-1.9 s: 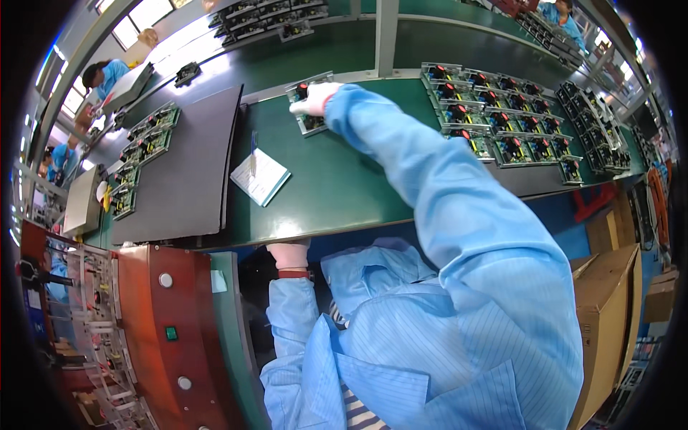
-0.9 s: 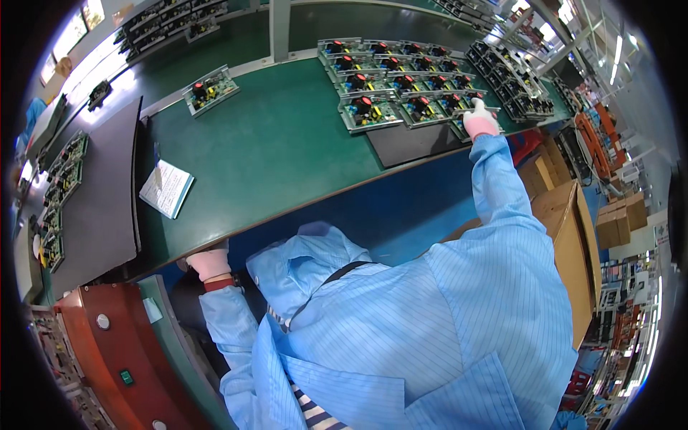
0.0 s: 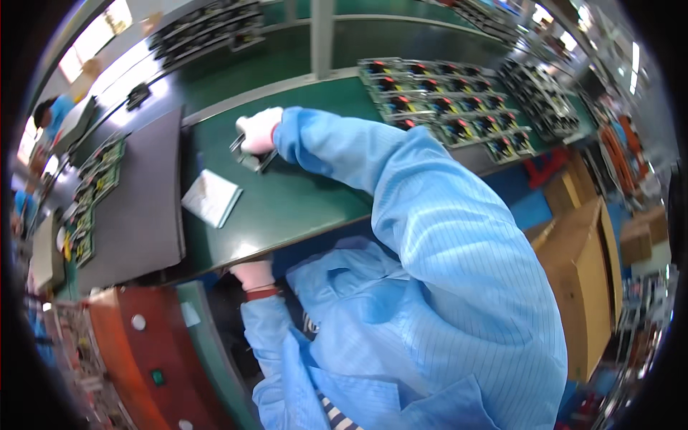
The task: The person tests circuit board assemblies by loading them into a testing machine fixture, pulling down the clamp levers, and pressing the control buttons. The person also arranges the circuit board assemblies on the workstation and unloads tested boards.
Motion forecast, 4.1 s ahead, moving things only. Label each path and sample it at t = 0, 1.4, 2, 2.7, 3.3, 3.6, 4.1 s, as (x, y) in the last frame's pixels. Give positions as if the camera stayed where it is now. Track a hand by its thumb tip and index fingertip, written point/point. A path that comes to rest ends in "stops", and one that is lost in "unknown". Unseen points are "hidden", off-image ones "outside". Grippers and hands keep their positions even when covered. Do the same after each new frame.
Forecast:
green circuit board assembly with metal side rails: (254, 153) (475, 154) hidden hidden hidden hidden hidden
left hand: (222, 247)/(235, 230) (239, 239)/(244, 227) (237, 376)/(235, 361) (231, 407)/(242, 408) (236, 418)/(249, 414) (236, 420)/(250, 415) (236, 424)/(252, 418)
right hand: (249, 143)/(251, 130) (385, 146)/(378, 133) (240, 364)/(231, 376) (237, 355)/(235, 363) (241, 369)/(238, 374) stops

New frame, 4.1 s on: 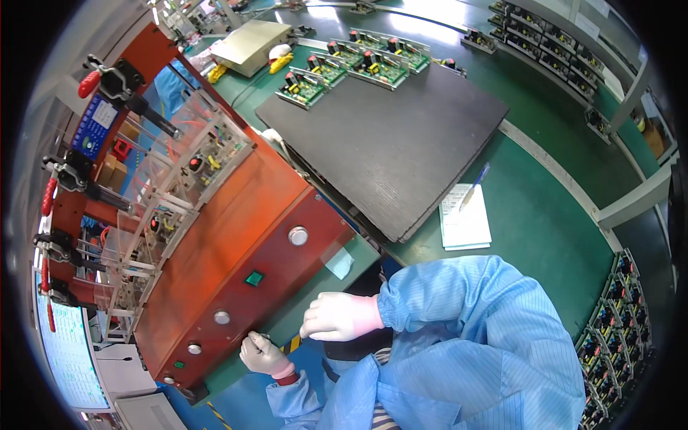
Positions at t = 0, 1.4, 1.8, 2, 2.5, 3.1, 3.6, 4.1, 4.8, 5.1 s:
green circuit board assembly with metal side rails: (451, 67) (451, 67) (451, 67) (451, 67) (451, 67) (451, 67) (451, 67) (451, 67) (451, 67) (482, 83)

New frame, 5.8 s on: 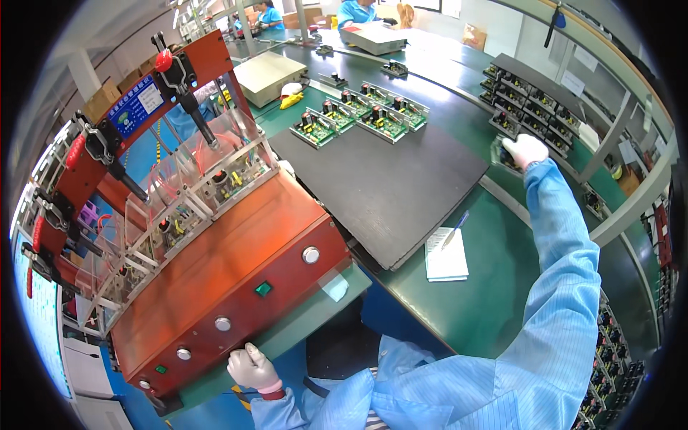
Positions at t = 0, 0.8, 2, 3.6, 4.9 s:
green circuit board assembly with metal side rails: (506, 157) (426, 187) (414, 174) stops
right hand: (504, 141)/(520, 149) (440, 178)/(442, 173) (329, 353)/(331, 351) (313, 344)/(308, 340) (310, 347)/(309, 342)

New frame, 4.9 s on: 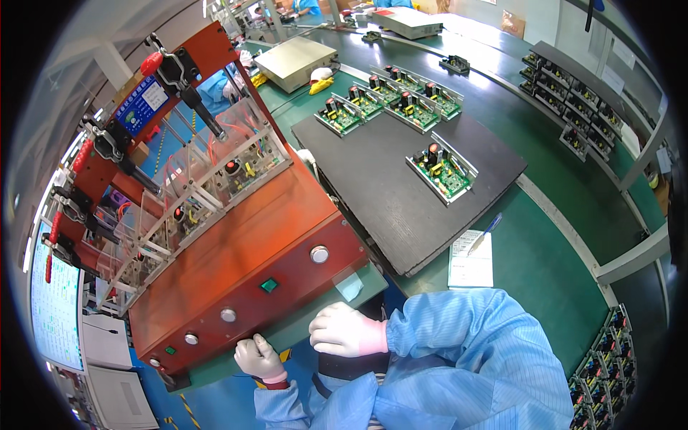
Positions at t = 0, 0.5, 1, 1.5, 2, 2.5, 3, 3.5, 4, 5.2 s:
right hand: (317, 345)/(317, 340) (313, 345)/(321, 337) (327, 350)/(351, 348) (317, 332)/(321, 324) (317, 350)/(326, 344) (324, 352)/(334, 346) (318, 348)/(325, 343) (320, 347)/(328, 342) (319, 319)/(289, 290) (366, 265)/(307, 276)

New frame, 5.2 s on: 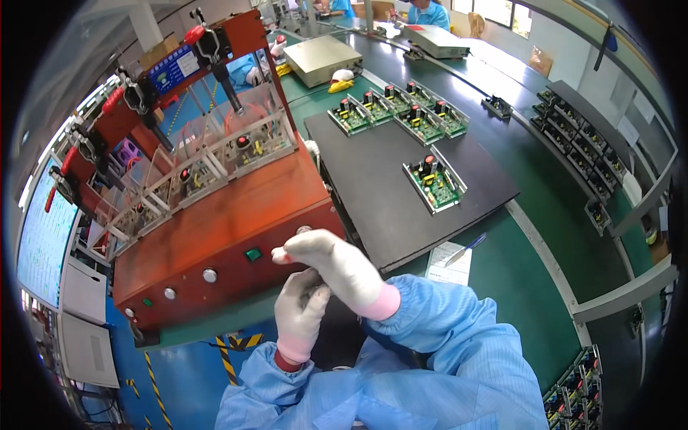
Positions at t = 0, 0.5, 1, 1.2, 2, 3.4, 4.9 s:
left hand: (329, 288)/(328, 284) (331, 276)/(327, 272) (352, 288)/(348, 278) (362, 291)/(353, 277) (366, 300)/(360, 293) (219, 296)/(241, 256) (275, 292)/(294, 299)
right hand: (343, 246)/(290, 248) (311, 245)/(292, 244) (335, 203)/(338, 180) (333, 216)/(330, 187) (344, 215)/(309, 217) (304, 324)/(323, 323) (296, 319)/(301, 319)

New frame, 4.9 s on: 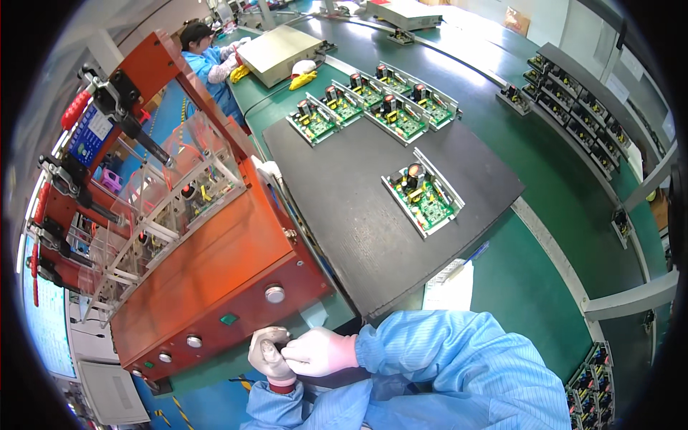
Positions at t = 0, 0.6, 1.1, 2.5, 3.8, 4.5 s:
left hand: (263, 341)/(285, 339) (259, 341)/(286, 339) (261, 341)/(288, 338) (265, 341)/(292, 336) (288, 330)/(298, 327) (280, 338)/(293, 334)
right hand: (291, 360)/(297, 358) (290, 360)/(294, 357) (291, 359)/(295, 357) (295, 357)/(300, 356) (303, 352)/(300, 353) (297, 355)/(302, 355)

